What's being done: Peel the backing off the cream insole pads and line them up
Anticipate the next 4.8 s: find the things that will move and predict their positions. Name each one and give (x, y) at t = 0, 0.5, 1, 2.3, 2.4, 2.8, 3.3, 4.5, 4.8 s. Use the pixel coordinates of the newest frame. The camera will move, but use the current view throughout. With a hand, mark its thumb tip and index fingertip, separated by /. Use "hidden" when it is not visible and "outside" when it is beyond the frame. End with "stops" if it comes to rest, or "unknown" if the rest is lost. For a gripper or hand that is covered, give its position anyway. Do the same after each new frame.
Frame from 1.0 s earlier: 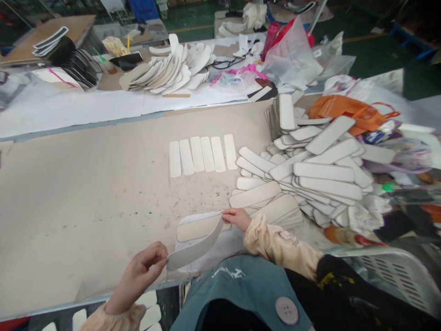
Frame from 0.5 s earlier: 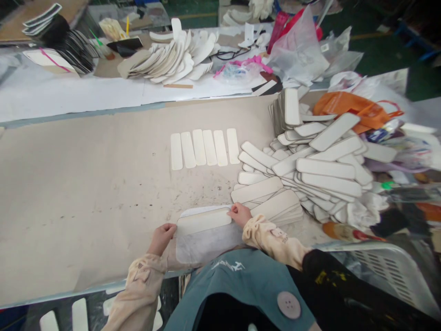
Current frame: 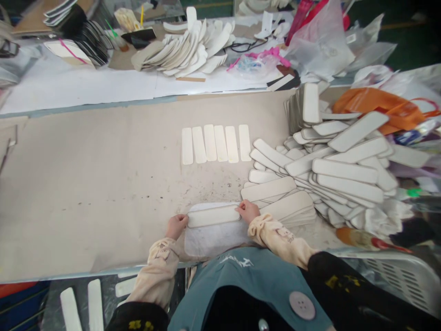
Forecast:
right hand: (237, 208)/(240, 208) (237, 209)/(240, 209) (237, 209)/(240, 208) (237, 208)/(238, 207) (237, 208)/(239, 206) (238, 212)/(238, 206) (211, 235)/(206, 219) unknown

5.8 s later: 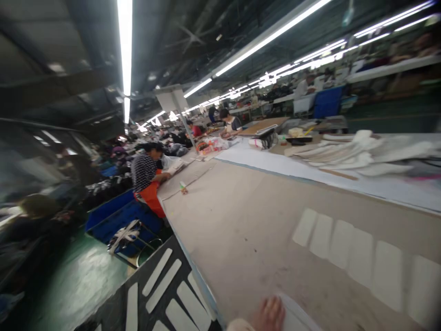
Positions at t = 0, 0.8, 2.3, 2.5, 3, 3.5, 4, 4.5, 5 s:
cream insole pad: (305, 227) (305, 227) (305, 227) (305, 227) (305, 227) (305, 227) (305, 227) (303, 221) (289, 231)
left hand: outside/(286, 306) (298, 306)/(298, 300) outside unknown
right hand: outside/(304, 307) outside outside unknown

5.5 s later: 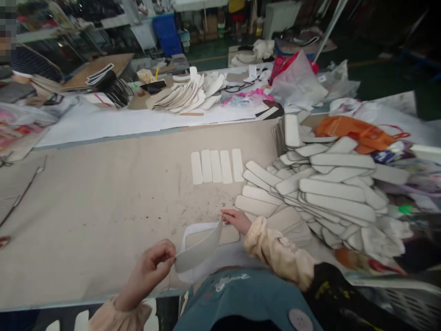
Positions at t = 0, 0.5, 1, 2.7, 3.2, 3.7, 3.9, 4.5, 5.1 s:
cream insole pad: (201, 251) (209, 250) (212, 239) hidden hidden (215, 240) (214, 246) (212, 235) (213, 233)
left hand: (176, 259)/(172, 265) (176, 255)/(176, 260) (188, 246)/(188, 249) unknown
right hand: (223, 216)/(220, 212) (235, 236)/(235, 232) (237, 234)/(236, 229) unknown

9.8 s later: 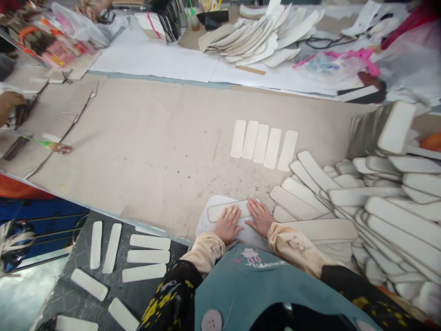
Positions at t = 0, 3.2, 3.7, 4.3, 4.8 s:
cream insole pad: (233, 211) hidden hidden outside outside
beige insole base piece: (318, 231) hidden hidden (245, 213) (252, 209)

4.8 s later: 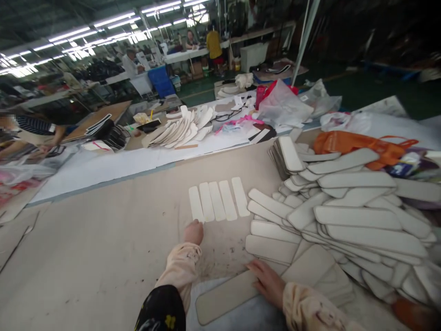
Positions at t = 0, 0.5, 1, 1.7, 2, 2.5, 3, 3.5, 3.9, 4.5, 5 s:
cream insole pad: (196, 205) (195, 204) (210, 286) (227, 296) (227, 295) (230, 292) stops
beige insole base piece: (229, 295) (229, 293) (233, 306) hidden hidden hidden hidden hidden hidden hidden hidden
left hand: (205, 230)/(201, 226) (198, 224)/(197, 225) (186, 329)/outside (195, 321)/(195, 329) (197, 311)/(197, 317) (197, 310)/(200, 311) (198, 314)/(199, 316) (199, 312)/(199, 317) (199, 311)/(197, 315) (199, 315)/(195, 318) (200, 314)/(196, 319)
right hand: (259, 286)/(247, 268) (261, 283)/(249, 267) (244, 257)/(240, 247) (263, 292)/(262, 295) (261, 290)/(261, 292) (262, 287)/(262, 294) (262, 290)/(261, 293) (261, 289)/(260, 288) (261, 287)/(261, 292) (261, 289)/(261, 293) (260, 287)/(265, 292)

